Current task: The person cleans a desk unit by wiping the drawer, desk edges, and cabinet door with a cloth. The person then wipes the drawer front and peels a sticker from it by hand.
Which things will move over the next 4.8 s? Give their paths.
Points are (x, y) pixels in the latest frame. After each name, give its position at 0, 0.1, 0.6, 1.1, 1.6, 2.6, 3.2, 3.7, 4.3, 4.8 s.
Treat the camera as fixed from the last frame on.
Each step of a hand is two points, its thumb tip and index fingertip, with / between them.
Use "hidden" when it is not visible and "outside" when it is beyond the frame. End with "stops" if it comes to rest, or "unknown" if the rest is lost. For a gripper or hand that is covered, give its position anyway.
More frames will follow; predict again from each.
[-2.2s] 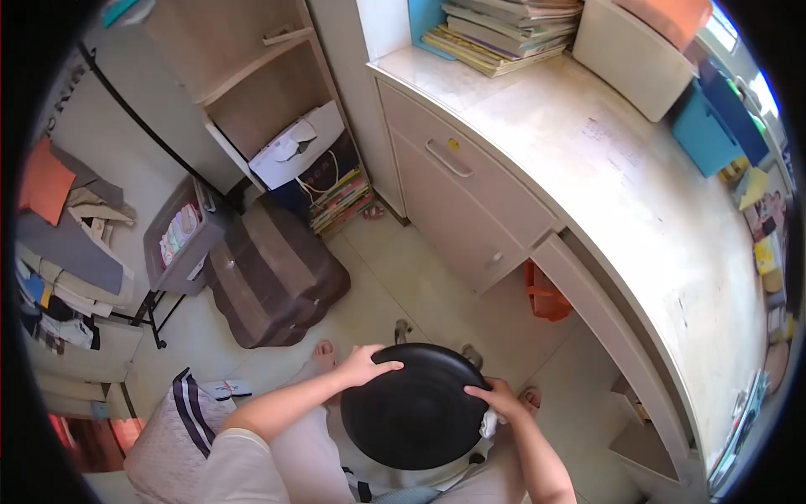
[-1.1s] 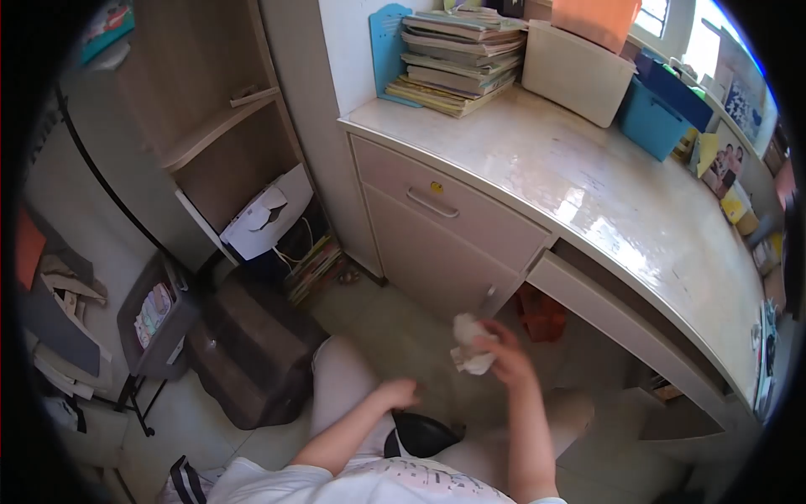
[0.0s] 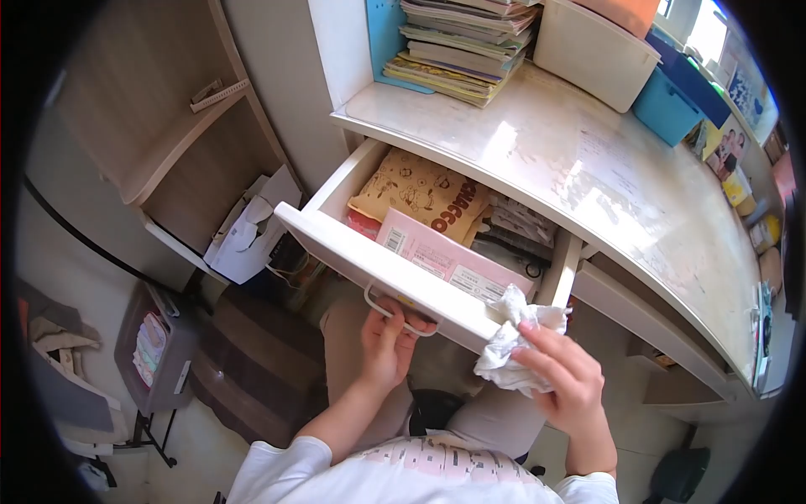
white cleaning cloth: (516, 340) (494, 330) (520, 353) (331, 252) (356, 283) (271, 238) (265, 250) (607, 245) (562, 280) (570, 258)
white desk drawer: (428, 258) (426, 258) (433, 256) (423, 248) (418, 248) (402, 289) (395, 298) (378, 331) (384, 343) (406, 364)
left hand: (396, 315)/(400, 304) (394, 324)/(401, 310) (392, 320)/(398, 312) (397, 324)/(400, 308) (399, 329)/(396, 301) (370, 399)/(376, 356) (355, 405)/(365, 381) (307, 415)/(325, 401) (293, 438)/(294, 419) (416, 503)/(411, 501)
right hand: (524, 370)/(519, 349) (497, 363)/(493, 344) (533, 389)/(527, 374) (355, 282)/(332, 266) (400, 314)/(358, 286) (301, 249)/(265, 237) (294, 271)/(258, 260) (646, 222)/(644, 193) (570, 282)/(569, 261) (581, 268)/(576, 239)

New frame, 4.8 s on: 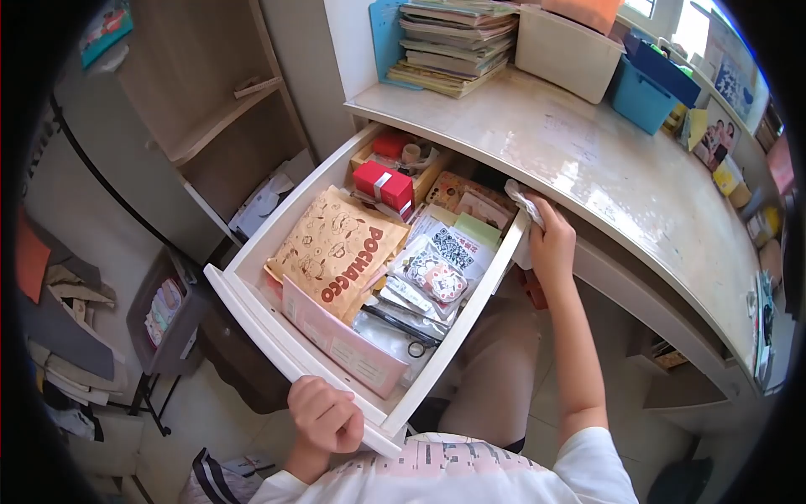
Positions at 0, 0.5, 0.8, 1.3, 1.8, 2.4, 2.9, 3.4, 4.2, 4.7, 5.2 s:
white cleaning cloth: (525, 217) (506, 249) (483, 284) (495, 262) (394, 421) (360, 396) (392, 416) (425, 373) (485, 304) (473, 320) (514, 266)
white desk drawer: (368, 277) (363, 283) (359, 285) (355, 296) (355, 299) (346, 305) (348, 300) (360, 294) (374, 280) (376, 279) (391, 275)
left hand: (357, 409)/(354, 410) (355, 422)/(357, 414) (354, 423)/(356, 413) (351, 424)/(355, 414) (352, 421)/(357, 412) (331, 444)/(321, 424) (347, 423)/(348, 416) stops
right hand: (537, 227)/(529, 199) (522, 259)/(511, 234) (492, 303)/(479, 277) (503, 279)/(492, 256) (420, 436)/(394, 422) (382, 431)/(353, 410) (407, 437)/(387, 432) (449, 384)/(417, 382) (488, 315)/(479, 291) (476, 337)/(471, 312) (498, 287)/(511, 267)

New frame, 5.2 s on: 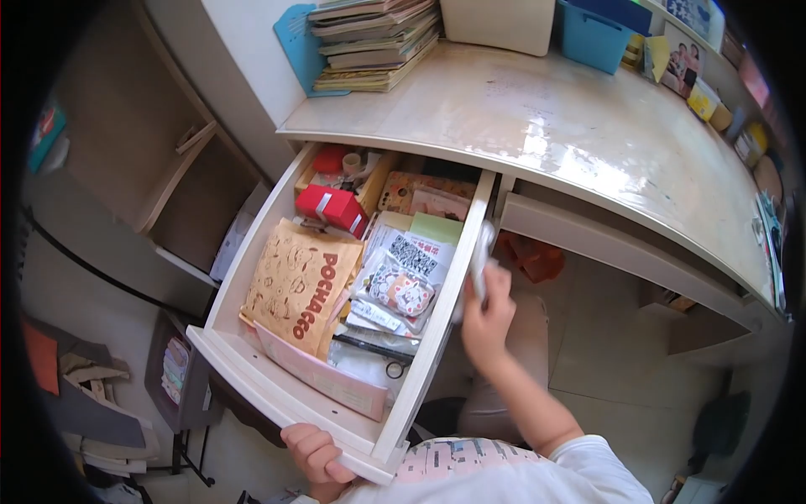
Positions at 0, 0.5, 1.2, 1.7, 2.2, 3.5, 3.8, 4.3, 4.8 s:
white cleaning cloth: (482, 257) (476, 259) (476, 264) (488, 258) (425, 386) (431, 389) (419, 407) (451, 337) (449, 352)
white desk drawer: (344, 302) (354, 300) (360, 292) (361, 296) (357, 303) (354, 350) stops
right hand: (469, 283)/(478, 258) (478, 282)/(483, 248) (480, 281)/(487, 249) (501, 277)/(506, 247) (430, 396)/(428, 381) (436, 387)/(433, 391) (424, 413)/(418, 406) (454, 352)/(453, 334) (458, 355)/(454, 345)

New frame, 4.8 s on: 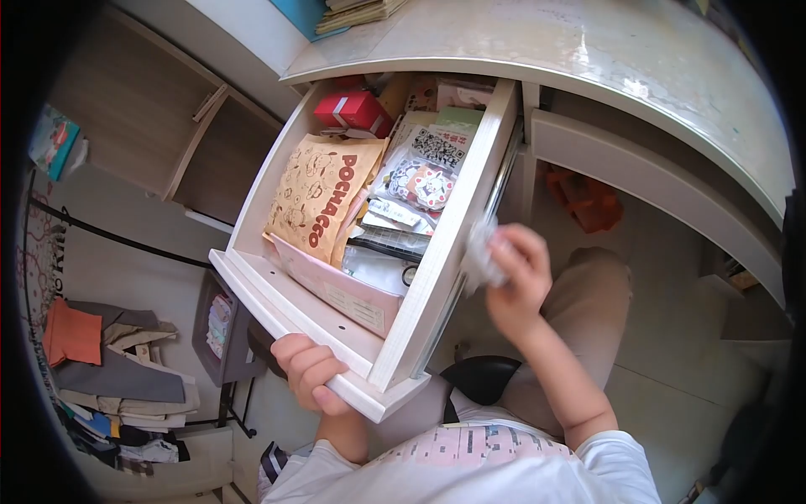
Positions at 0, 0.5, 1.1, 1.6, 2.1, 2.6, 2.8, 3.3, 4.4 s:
white cleaning cloth: (481, 255) (428, 354) (411, 379) (497, 216) (524, 230) (522, 142) (530, 116) (457, 328) (430, 251)
white desk drawer: (359, 243) (357, 244) (360, 249) (371, 248) (379, 215) (382, 198) (380, 199) (380, 211) (376, 217)
right hand: (494, 263)/(485, 242) (426, 359)/(422, 351) (413, 374)/(405, 378) (501, 244)/(505, 213) (523, 247)/(534, 215) (531, 167)/(529, 138) (534, 134)/(534, 109) (472, 340)/(455, 322) (455, 262)/(441, 254)

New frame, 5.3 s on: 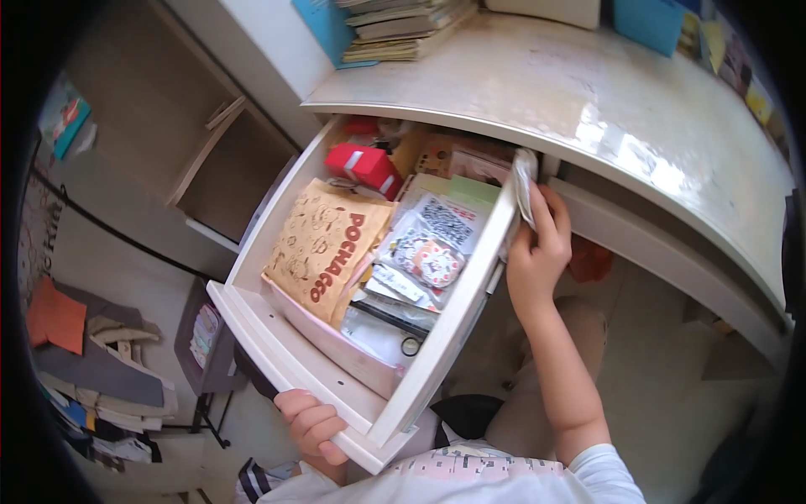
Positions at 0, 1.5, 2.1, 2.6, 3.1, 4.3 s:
white cleaning cloth: (524, 185) (263, 349) (232, 304) (335, 412) (219, 282) (228, 299)
white desk drawer: (368, 283) (302, 283) (303, 286) (303, 283) (295, 287) (334, 292)
left hand: (327, 441)/(336, 424) (214, 275)/(224, 259) (214, 276)/(223, 262) (213, 276)/(224, 262) (212, 280)/(230, 261) (208, 274)/(229, 259)
right hand: (531, 227)/(528, 184) (261, 382)/(250, 358) (230, 339)/(219, 314) (332, 446)/(311, 428) (217, 317)/(207, 293) (227, 340)/(216, 310)

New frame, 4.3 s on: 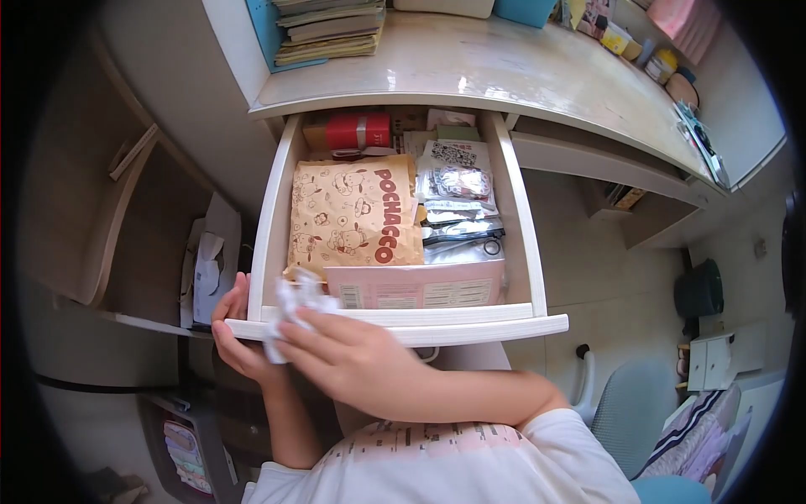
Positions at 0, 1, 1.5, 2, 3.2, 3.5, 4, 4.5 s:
white cleaning cloth: (296, 311) (208, 351) (205, 252) (247, 180) (195, 288) (408, 41) (389, 87) (253, 105)
white desk drawer: (397, 246) (385, 219) (393, 258) (388, 259) (402, 240) (390, 217) (386, 211) (391, 228)
left hand: (214, 324)/(234, 290) (267, 322)/(258, 309) (247, 341)/(265, 341) (251, 352)/(266, 355) (252, 356)/(266, 351) (245, 340)/(268, 319) (246, 290)/(266, 285) (254, 272)/(263, 275)
right hand: (320, 371)/(285, 339) (225, 355)/(192, 345) (224, 257)/(196, 229) (270, 206)/(247, 198) (231, 282)/(204, 272) (447, 45)/(425, 31) (420, 86)/(399, 82) (265, 129)/(253, 125)

